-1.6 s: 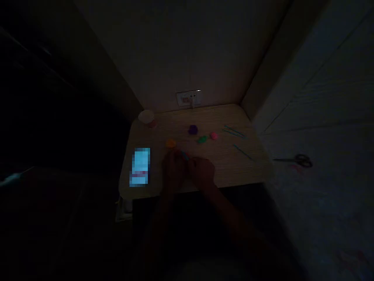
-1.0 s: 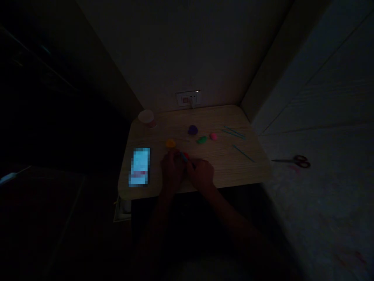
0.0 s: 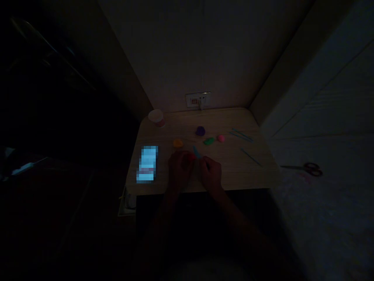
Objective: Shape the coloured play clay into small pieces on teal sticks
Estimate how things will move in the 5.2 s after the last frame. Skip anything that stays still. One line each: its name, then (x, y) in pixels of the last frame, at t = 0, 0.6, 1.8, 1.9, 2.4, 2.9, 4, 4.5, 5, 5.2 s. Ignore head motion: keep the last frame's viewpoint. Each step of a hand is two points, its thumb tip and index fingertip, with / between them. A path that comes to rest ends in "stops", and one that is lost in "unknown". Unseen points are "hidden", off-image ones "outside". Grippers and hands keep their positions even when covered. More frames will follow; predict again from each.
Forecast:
red clay piece: (191, 157) (191, 156) (193, 156) (193, 157) (195, 157) (199, 158) stops
teal clay knife: (198, 154) (198, 154) (198, 158) (198, 158) (214, 152) (211, 156) (213, 159) stops
orange clay piece: (178, 143) (178, 143) (178, 143) (178, 143) (178, 143) (178, 143) (177, 143) (186, 147) (175, 148) (176, 150)
left hand: (193, 160)/(191, 156) (193, 160)/(190, 153) (194, 159)/(194, 154) (194, 159)/(194, 153) (193, 159)/(195, 152) (198, 164)/(198, 151) (179, 147)/(175, 136) (186, 146)/(185, 144) (180, 142)/(179, 142) (177, 139)/(176, 146)
right hand: (201, 160)/(201, 170) (201, 159)/(201, 170) (198, 165)/(199, 170) (198, 165)/(198, 170) (217, 156)/(215, 164) (216, 158)/(213, 154) (221, 154)/(219, 152) (222, 155)/(220, 155) stops

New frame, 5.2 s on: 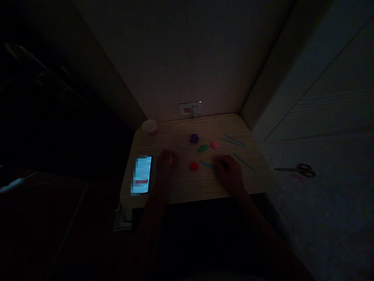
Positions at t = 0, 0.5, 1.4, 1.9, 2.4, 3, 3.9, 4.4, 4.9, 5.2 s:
orange clay piece: (171, 159) (172, 158) (170, 154) (170, 157) (169, 154) (175, 150) (174, 148) (172, 155) (174, 152) (177, 151)
pink clay lump: (214, 144) (214, 144) (214, 144) (214, 144) (214, 144) (213, 145) (218, 144) (221, 144) stops
left hand: (172, 148)/(171, 155) (166, 144)/(169, 154) (167, 146)/(168, 148) (173, 151)/(170, 153) (175, 155)/(169, 149) (177, 151)/(175, 148) (176, 153)/(176, 145) (174, 161)/(177, 146) (176, 157)/(178, 144) (176, 159)/(180, 145)
right hand: (218, 162)/(215, 162) (218, 161)/(215, 162) (219, 161)/(216, 162) (218, 162)/(216, 162) (218, 162)/(216, 162) (212, 147)/(214, 139) (216, 143)/(214, 148) unknown

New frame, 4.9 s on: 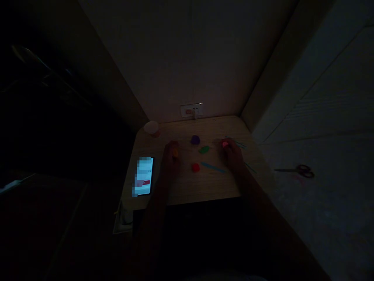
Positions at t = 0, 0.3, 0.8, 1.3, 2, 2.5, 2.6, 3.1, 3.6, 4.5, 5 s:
pink clay lump: (225, 144) (224, 144) (226, 143) (218, 145) (195, 154) (219, 148) (223, 147) (225, 150) (224, 150) (223, 151) (223, 146)
left hand: (177, 158)/(180, 145) (177, 159)/(182, 146) (177, 153)/(174, 144) (180, 157)/(180, 148) (198, 156)/(198, 151) (185, 156)/(185, 157) (184, 156)/(186, 155) (183, 156)/(185, 154) (185, 157)/(184, 153) (179, 155)/(183, 165) (184, 157)/(185, 158)
right hand: (224, 144)/(219, 144) (222, 143)/(219, 144) (225, 142)/(221, 148) (216, 146)/(213, 146) (195, 152)/(199, 156) (221, 144)/(220, 147) (221, 146)/(221, 148) (221, 146)/(217, 148) unknown

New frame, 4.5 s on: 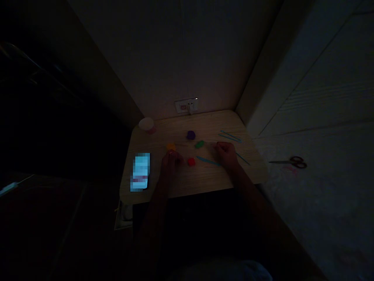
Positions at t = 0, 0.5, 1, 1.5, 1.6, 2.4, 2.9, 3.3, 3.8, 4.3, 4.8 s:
pink clay lump: (218, 145) (218, 141) (212, 146) (210, 144) (211, 144) (211, 147) (212, 145) (210, 146) (211, 147) (211, 146) (208, 147)
small pink clay piece: (173, 156) (174, 154) (174, 152) (174, 151) (175, 150) (179, 152) (181, 152) hidden hidden hidden hidden
left hand: (175, 150)/(179, 160) (180, 152)/(181, 153) (178, 150)/(179, 148) (177, 149)/(179, 150) (177, 149)/(179, 148) (183, 155)/(189, 150) (179, 156)/(184, 147) (192, 163)/(192, 153) stops
right hand: (212, 143)/(223, 153) (217, 140)/(214, 140) (209, 147)/(207, 146) (210, 144)/(205, 143) (209, 144)/(205, 141) (208, 148)/(206, 150) (209, 145)/(205, 142) (208, 147)/(205, 142) (208, 146)/(205, 146) (208, 146)/(207, 145) (207, 148)/(204, 146)

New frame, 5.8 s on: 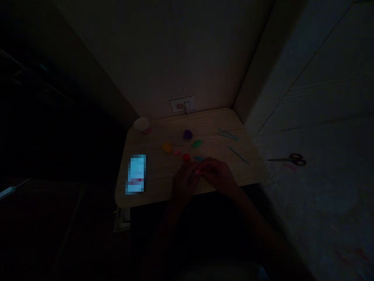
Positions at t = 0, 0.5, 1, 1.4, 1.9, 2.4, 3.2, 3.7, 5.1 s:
teal clay knife: (200, 158) (202, 160) (204, 159) (204, 185) (212, 175) (221, 163) (223, 161) (223, 160) hidden
pink clay lump: (197, 172) (193, 171) (193, 171) (194, 170) (192, 170) (195, 171) (207, 155) (200, 169) (197, 172)
left hand: (200, 172)/(200, 167) (195, 170)/(195, 171) (196, 170)/(194, 170) (196, 171)/(195, 171) (193, 171)/(190, 166) (195, 174)/(196, 170) (175, 163)/(179, 160) (198, 172)/(201, 167) (198, 171)/(199, 171)
right hand: (197, 171)/(198, 171) (207, 160)/(207, 157) (213, 158)/(210, 159) (203, 163)/(202, 162) (198, 161)/(197, 163) (190, 172)/(190, 174) (209, 154)/(204, 154) (200, 165)/(199, 167) (203, 164)/(201, 164)

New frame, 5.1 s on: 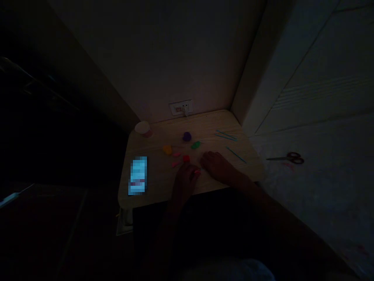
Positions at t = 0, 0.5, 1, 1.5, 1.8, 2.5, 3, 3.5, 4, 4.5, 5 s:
teal clay knife: hidden (200, 154) (198, 160) stops
pink clay lump: (198, 173) (192, 170) (192, 171) (191, 173) (190, 171) (190, 173) (189, 174) (190, 174) (188, 172) stops
left hand: (198, 171)/(199, 172) (194, 171)/(195, 170) (192, 172)/(196, 168) (192, 172)/(192, 174) (191, 172)/(192, 169) (191, 172)/(192, 172) (192, 173)/(190, 173) (192, 173)/(192, 173) (189, 171)/(192, 173) (189, 172)/(190, 174) (187, 172)/(192, 170)
right hand: (203, 165)/(201, 165) (207, 148)/(209, 148) (204, 155)/(205, 155) (203, 156)/(203, 156) (203, 156)/(202, 157) (203, 158)/(200, 158) stops

